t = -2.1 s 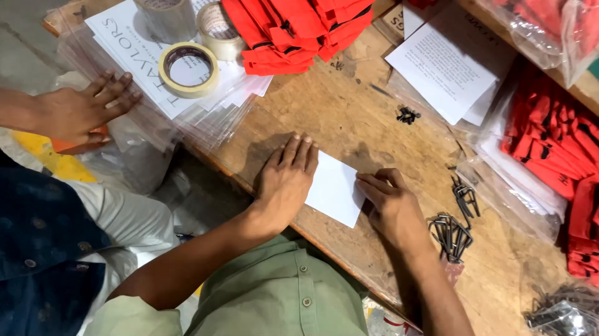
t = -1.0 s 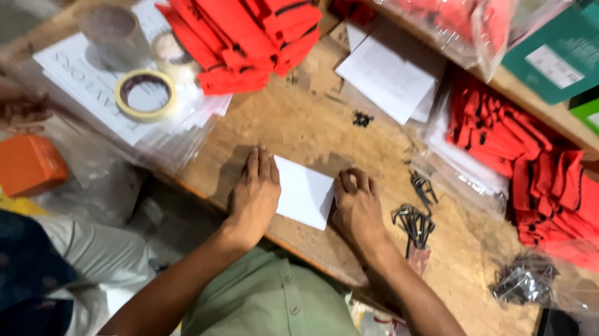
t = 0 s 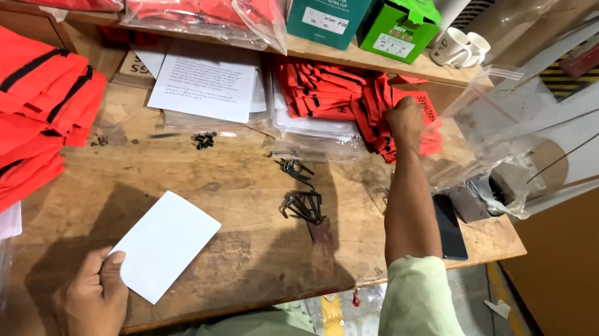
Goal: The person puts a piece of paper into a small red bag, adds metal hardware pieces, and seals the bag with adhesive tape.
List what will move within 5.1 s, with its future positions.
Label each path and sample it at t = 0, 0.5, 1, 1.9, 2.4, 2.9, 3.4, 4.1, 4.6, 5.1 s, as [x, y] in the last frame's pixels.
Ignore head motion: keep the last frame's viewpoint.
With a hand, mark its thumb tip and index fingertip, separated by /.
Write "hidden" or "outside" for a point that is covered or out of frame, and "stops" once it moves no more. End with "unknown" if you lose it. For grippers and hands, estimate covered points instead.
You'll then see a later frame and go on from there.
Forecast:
folded white paper: [163, 246] outside [136, 251] [201, 280] [207, 254] [203, 253] [195, 260] [200, 250] stops
red HARDWARE zipper pouch: [416, 121] [200, 111] [59, 263] [101, 259] [98, 268] [103, 266] [106, 268] [108, 264] [103, 267] [99, 271]
left hand: [117, 253]/[114, 251] outside/[11, 311] [78, 278]/[82, 271] [141, 279]/[137, 275] [144, 283]/[145, 263] [149, 289]/[153, 273] [155, 281]/[154, 274] [152, 279]/[146, 268] [146, 275]/[145, 267] [156, 277]/[146, 265]
right hand: [388, 112]/[398, 109] [253, 153]/[249, 162] [179, 252]/[157, 208] [220, 268]/[205, 224] [229, 242]/[217, 239] [224, 244]/[212, 245] [212, 266]/[199, 250] [176, 287]/[165, 274] [171, 302]/[161, 286] [180, 296]/[169, 288]

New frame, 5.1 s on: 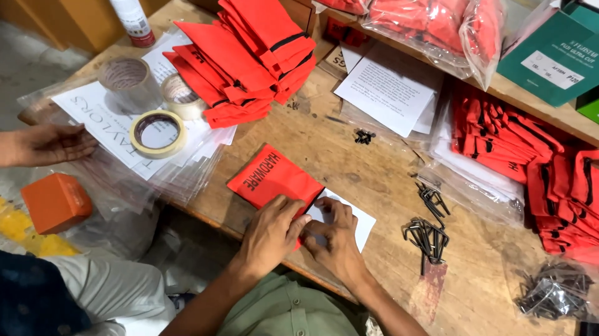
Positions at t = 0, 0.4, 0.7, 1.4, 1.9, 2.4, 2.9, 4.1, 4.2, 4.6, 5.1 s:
folded white paper: [339, 218] [341, 217] [343, 213] [332, 221] [329, 209] [339, 214] hidden [312, 196] [313, 196] [313, 197] [309, 205]
red HARDWARE zipper pouch: [276, 189] [281, 183] [278, 185] [296, 169] [284, 172] [304, 197] [294, 193] [279, 179] [282, 179] [284, 182] [287, 187]
small black hex key: hidden hidden hidden hidden hidden hidden hidden hidden hidden [353, 192] [323, 198]
left hand: [307, 217]/[303, 204] [303, 221]/[303, 207] [304, 219]/[302, 209] [312, 204]/[318, 191] [308, 206]/[309, 191] [328, 220]/[333, 207] [326, 221]/[333, 212] [306, 199]/[311, 187] [306, 199]/[311, 187] [304, 198]/[300, 195] [304, 199]/[301, 199]
right hand: [308, 242]/[303, 232] [308, 232]/[318, 212] [305, 241]/[321, 188] [346, 200]/[344, 200] [348, 218]/[348, 211] [338, 221]/[338, 222] [325, 218]/[329, 205] [433, 211]/[430, 206] [433, 208]/[434, 202] [363, 195]/[360, 183] [331, 206]/[332, 199]

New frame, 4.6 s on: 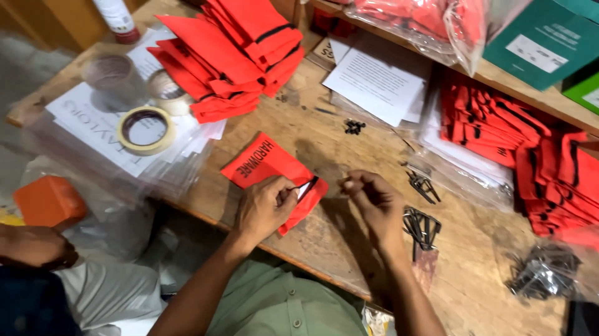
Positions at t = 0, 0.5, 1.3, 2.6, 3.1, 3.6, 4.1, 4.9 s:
red HARDWARE zipper pouch: [274, 177] [277, 183] [259, 182] [265, 188] stops
bunch of small black screws: [354, 126] [354, 126] [354, 126] [354, 126] [354, 126] [349, 127] [320, 151] [319, 155]
small black hex key: [343, 184] [313, 191] hidden hidden hidden hidden hidden hidden
left hand: [294, 192]/[290, 189] [293, 192]/[291, 192] [299, 206]/[298, 200] [317, 129]/[336, 138] [316, 130]/[333, 135] [307, 124]/[328, 132] [303, 125]/[330, 133] [297, 124]/[328, 133]
right hand: [352, 186]/[349, 174] [321, 199]/[322, 191] [303, 200]/[313, 165] [363, 131]/[358, 126] [366, 137]/[366, 132] [355, 133]/[352, 130] [350, 138]/[338, 120] [359, 130]/[348, 120]

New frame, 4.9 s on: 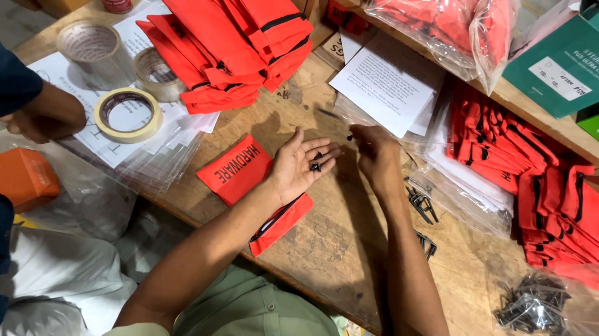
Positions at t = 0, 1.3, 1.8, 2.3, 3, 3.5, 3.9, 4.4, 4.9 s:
bunch of small black screws: [316, 162] [319, 160] [319, 161] [319, 161] [321, 161] [323, 159] [322, 159] [321, 158] [319, 181]
left hand: [298, 126]/[329, 140] [295, 125]/[332, 137] [294, 124]/[333, 137] [293, 126]/[330, 137] [294, 125]/[331, 136] [298, 127]/[332, 138] [300, 129]/[333, 141] [294, 124]/[334, 135] [285, 154]/[325, 151]
right hand: [362, 142]/[351, 129] [378, 138]/[374, 128] [366, 143]/[369, 134] [368, 139]/[369, 133] [365, 141]/[367, 134] [335, 153]/[328, 132] [323, 173]/[311, 160] [373, 131]/[370, 118] [371, 188]/[339, 168]

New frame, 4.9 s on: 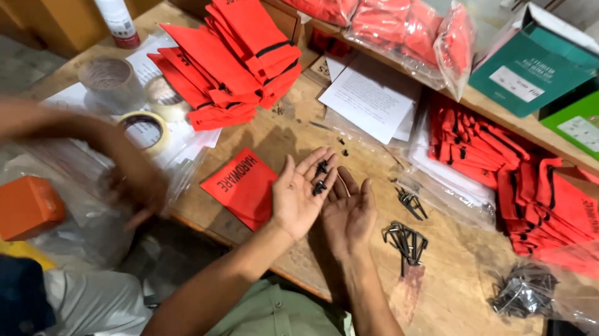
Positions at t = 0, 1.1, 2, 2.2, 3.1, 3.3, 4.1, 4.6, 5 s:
red HARDWARE zipper pouch: [251, 194] [258, 196] [274, 204] [281, 201] [275, 198] [276, 193] [276, 195] [276, 195] [278, 200]
bunch of small black screws: [320, 178] [329, 213] hidden hidden hidden hidden hidden hidden hidden
left hand: [287, 156]/[323, 150] [282, 215]/[277, 200] [288, 211]/[294, 197] [284, 207]/[288, 194] [278, 223]/[288, 211] [271, 232]/[289, 212] [292, 241]/[296, 222] [292, 225]/[283, 210] [290, 249]/[294, 241]
right hand: [368, 180]/[337, 165] [355, 198]/[325, 197] [341, 181]/[285, 195] [334, 183]/[290, 195] [298, 235]/[298, 228] [290, 244]/[292, 227] [303, 225]/[307, 225] [293, 241]/[296, 224] [306, 231]/[302, 233]

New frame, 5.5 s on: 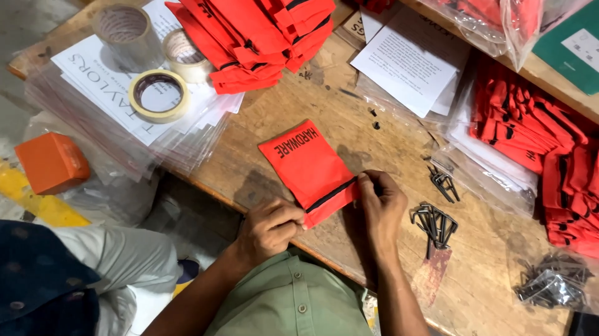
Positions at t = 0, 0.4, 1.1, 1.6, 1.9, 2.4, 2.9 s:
red HARDWARE zipper pouch: [311, 172] [301, 178] outside outside outside outside hidden
left hand: [304, 225]/[294, 228] [290, 218]/[289, 221] [294, 205]/[291, 188] [304, 196]/[304, 179] [307, 197]/[308, 180] [313, 202]/[314, 185] [281, 179]/[279, 175]
right hand: [363, 176]/[361, 177] [330, 216]/[332, 170] [274, 45]/[251, 11] [439, 110]/[416, 83] [484, 196]/[477, 176] [491, 213]/[490, 200] outside

